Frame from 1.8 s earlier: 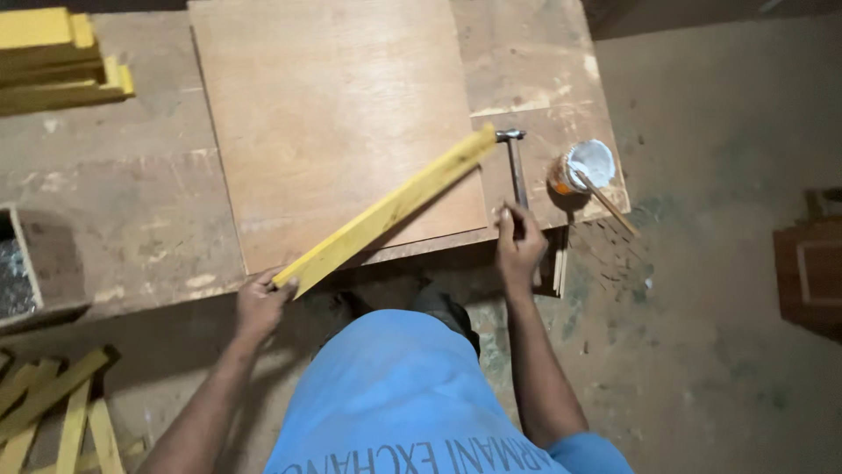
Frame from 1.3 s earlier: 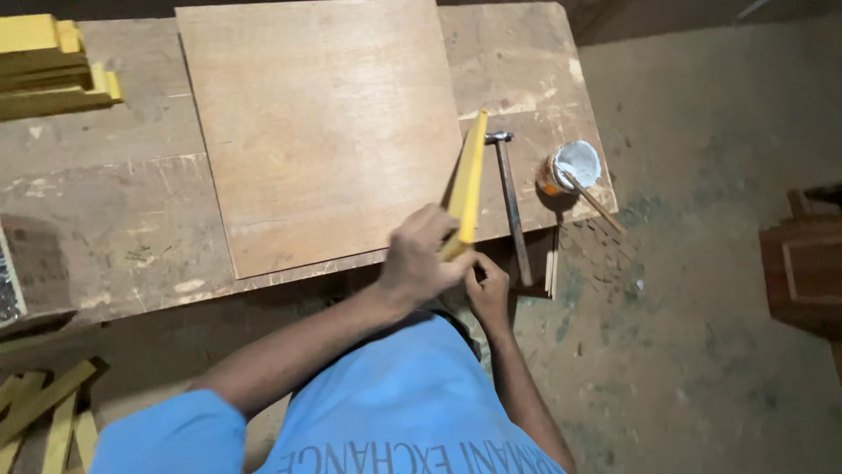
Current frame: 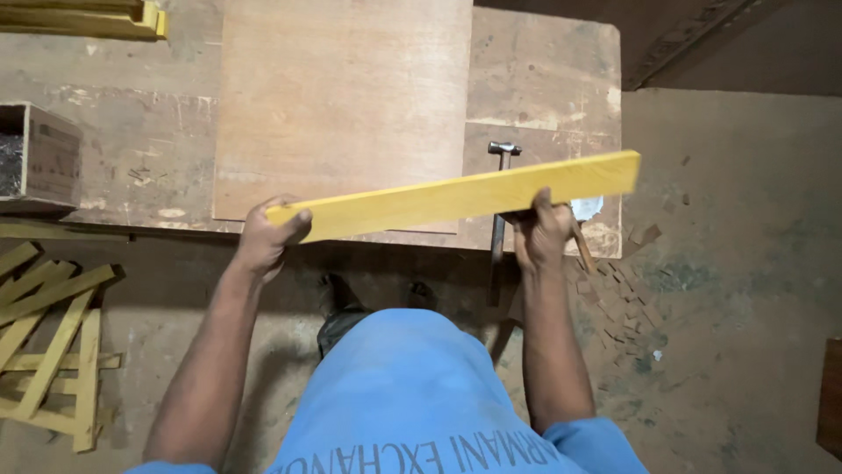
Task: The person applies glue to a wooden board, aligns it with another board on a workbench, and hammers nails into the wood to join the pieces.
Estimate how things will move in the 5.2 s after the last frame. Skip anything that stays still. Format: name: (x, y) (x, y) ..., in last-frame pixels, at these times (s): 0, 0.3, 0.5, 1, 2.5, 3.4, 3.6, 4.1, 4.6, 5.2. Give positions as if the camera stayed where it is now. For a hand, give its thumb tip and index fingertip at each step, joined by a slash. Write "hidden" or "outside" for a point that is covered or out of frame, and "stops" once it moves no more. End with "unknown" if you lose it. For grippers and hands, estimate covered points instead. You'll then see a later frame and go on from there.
yellow wooden strip: (454, 199) (440, 218) (445, 194) (461, 171) (457, 172) (438, 185) (437, 182) (432, 185) (449, 188) (413, 188)
wooden glue stick: (581, 245) (581, 245) (581, 245) (581, 245) (581, 245) (611, 211) (621, 217) (633, 222) (629, 250) (551, 243)
left hand: (310, 213)/(311, 199) (357, 301)/(373, 271) (415, 274)/(426, 257) (481, 226)/(482, 217) (475, 224)/(480, 219) (375, 245)/(372, 230) (372, 245)/(368, 231) (366, 246)/(359, 234) (381, 248)/(372, 229) (333, 241)/(326, 224)
right hand: (546, 185)/(532, 188) (503, 163)/(492, 168) (493, 173)/(474, 167) (490, 236)/(476, 236) (499, 231)/(503, 220) (633, 236)/(625, 228) (637, 238)/(627, 227) (636, 249)/(633, 242) (634, 272)/(632, 260) (542, 286)/(545, 275)

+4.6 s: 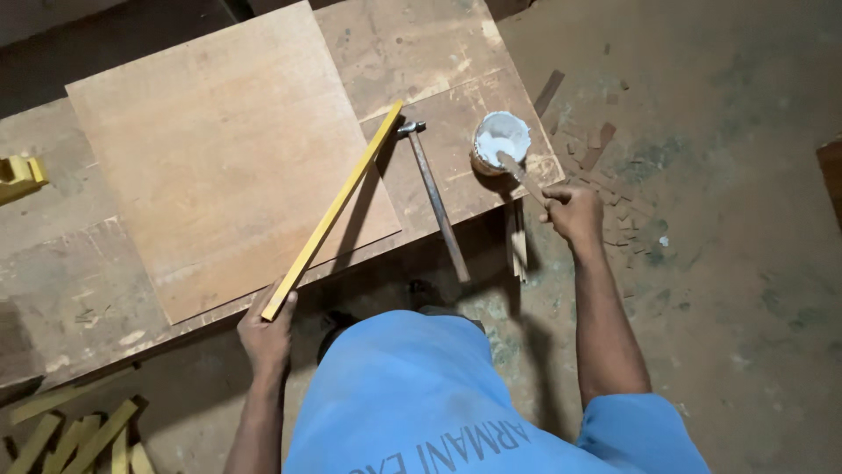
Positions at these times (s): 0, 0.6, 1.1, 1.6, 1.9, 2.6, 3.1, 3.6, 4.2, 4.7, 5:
yellow wooden strip: (335, 208) (296, 228) (216, 279) (214, 279) (227, 267) (249, 263) (252, 257) stops
wooden glue stick: (529, 184) (425, 228) (156, 334) (181, 303) (241, 260) (355, 195) (340, 193) (356, 186) (378, 163) (333, 224) (354, 184)
left hand: (294, 297)/(280, 281) (242, 313)/(232, 299) (151, 348)/(139, 333) (143, 343)/(133, 329) (148, 343)/(136, 330) (160, 341)/(150, 326) (160, 336)/(148, 322) (163, 336)/(150, 323) stops
right hand: (552, 199)/(547, 187) (466, 256)/(467, 243) (304, 335)/(302, 318) (319, 314)/(315, 298) (355, 276)/(350, 258) (413, 226)/(411, 214) (403, 235)/(399, 219) (409, 225)/(406, 208) (417, 201)/(421, 183) (400, 257)/(392, 236) (413, 219)/(407, 206)

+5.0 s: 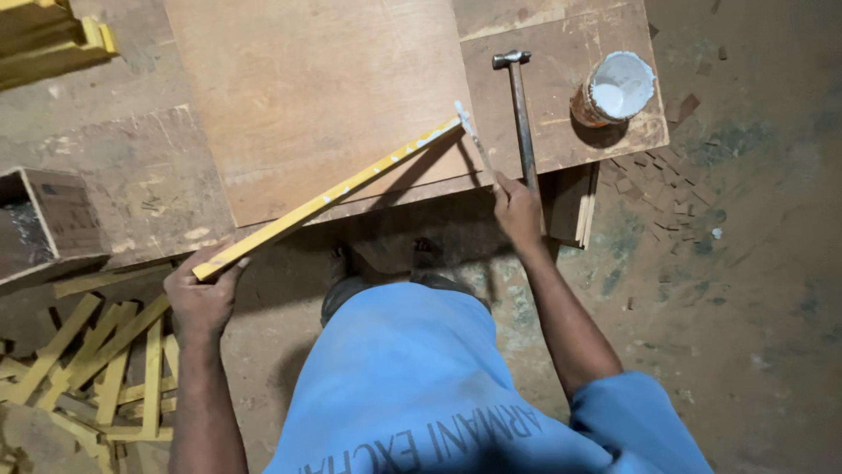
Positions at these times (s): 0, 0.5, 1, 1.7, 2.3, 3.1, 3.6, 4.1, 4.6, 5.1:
yellow wooden strip: (333, 196) (340, 194) (326, 194) (287, 210) (287, 209) (277, 211) (283, 209) (301, 201) (331, 179) (326, 203)
wooden glue stick: (479, 147) (415, 193) (362, 211) (397, 202) (330, 260) (350, 245) (325, 240) (290, 281) (593, 145) (645, 108)
left hand: (244, 261)/(232, 243) (247, 263)/(234, 246) (241, 263)/(233, 246) (228, 265)/(217, 248) (244, 262)/(226, 246) (246, 257)/(230, 243) (256, 257)/(237, 242) (263, 244)/(252, 234) (261, 235)/(244, 233) (237, 262)/(221, 258)
right hand: (497, 187)/(493, 171) (441, 230)/(437, 218) (395, 258)/(387, 236) (391, 252)/(387, 231) (336, 313)/(323, 291) (338, 317)/(327, 296) (310, 321)/(300, 292) (292, 341)/(273, 317) (561, 217)/(554, 201) (655, 116)/(654, 104)

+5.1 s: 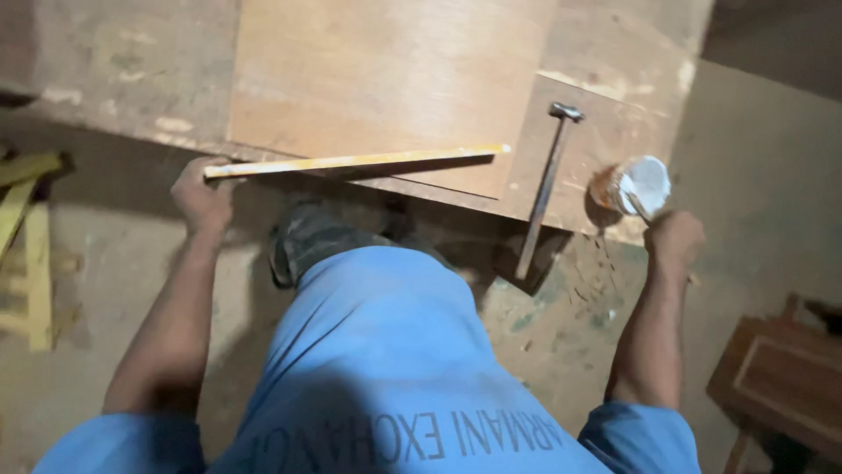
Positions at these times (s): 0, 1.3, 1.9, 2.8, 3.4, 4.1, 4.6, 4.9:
yellow wooden strip: (358, 161) (369, 175) (370, 170) (382, 175) (396, 176) (385, 173) (392, 178) (392, 178)
square plywood panel: (392, 55) (392, 55) (392, 55) (411, 31) outside (427, 16) (407, 22) (402, 19)
wooden glue stick: (645, 215) (664, 251) stops
left hand: (237, 176)/(222, 163) (243, 156)/(238, 138) (239, 142)/(238, 126) (238, 71)/(234, 81) outside (229, 42)/(229, 23) (242, 71)/(235, 39) (234, 75)/(228, 41)
right hand: (657, 229)/(660, 219) (490, 210)/(501, 199) (496, 197)/(505, 188) (497, 210)/(510, 196) (504, 209)/(517, 196) (499, 203)/(509, 196) stops

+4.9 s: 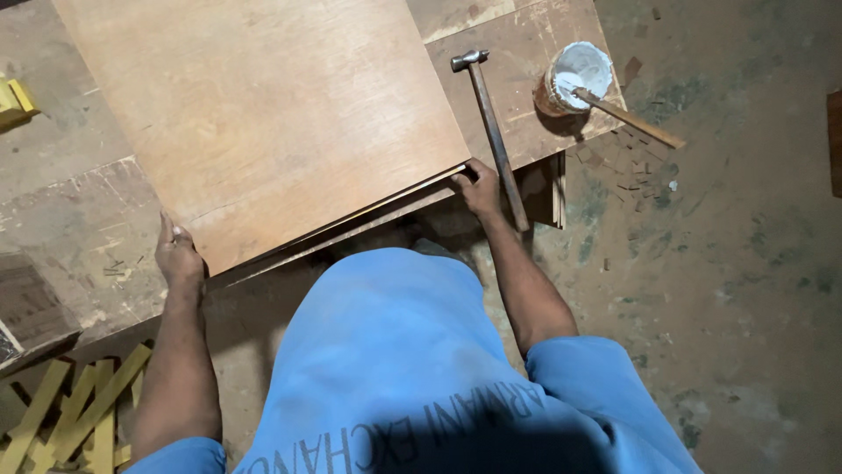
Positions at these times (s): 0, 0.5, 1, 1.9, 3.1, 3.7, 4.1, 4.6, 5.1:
square plywood panel: (270, 95) (270, 106) (266, 110) (275, 127) (266, 109) (276, 131) (276, 131) (313, 153) (315, 180)
ball-peen hammer: (495, 137) (495, 137) (495, 137) (495, 137) (495, 137) (509, 153) (518, 207) (516, 224) (510, 220)
left hand: (186, 229)/(165, 208) (186, 234)/(165, 210) (181, 232)/(165, 216) (207, 275)/(203, 254) (209, 282)/(200, 260) (134, 285)/(129, 283) (166, 244)/(162, 236) (431, 152)/(433, 142) (439, 149)/(440, 146)
right hand: (456, 178)/(457, 165) (455, 179)/(456, 161) (456, 180)/(461, 154) (466, 171)/(455, 162) (469, 188)/(455, 175) (490, 203)/(492, 205) (492, 241)/(495, 250) (510, 256)/(512, 264) (516, 258)/(515, 265)

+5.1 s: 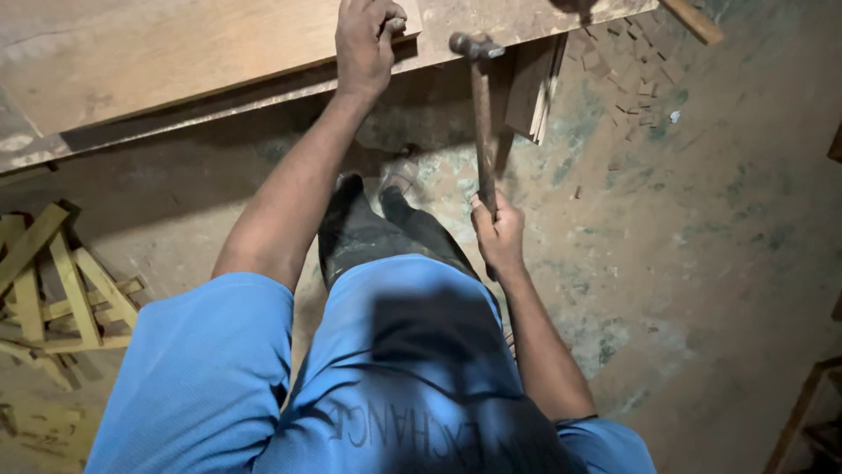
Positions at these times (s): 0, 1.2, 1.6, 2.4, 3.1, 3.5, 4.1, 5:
square plywood panel: (184, 42) (182, 39) (181, 37) (233, 14) (271, 5) (271, 8) (276, 11) (242, 19)
ball-peen hammer: (484, 147) (467, 125) (469, 136) (445, 157) (435, 155) stops
small metal nail: hidden (401, 33) (398, 32) (392, 64) stops
left hand: (395, 24)/(395, 19) (398, 33)/(399, 25) (394, 33)/(396, 28) (371, 70)/(379, 43) (359, 76)/(369, 48) (358, 77)/(367, 50) (364, 78)/(372, 50) (365, 82)/(378, 53)
right hand: (476, 201)/(475, 209) (465, 183)/(469, 174) (464, 186)/(469, 176) (457, 201)/(444, 187) (448, 201)/(436, 185) (446, 204)/(434, 189) (446, 203)/(433, 191) (447, 187)/(436, 170)

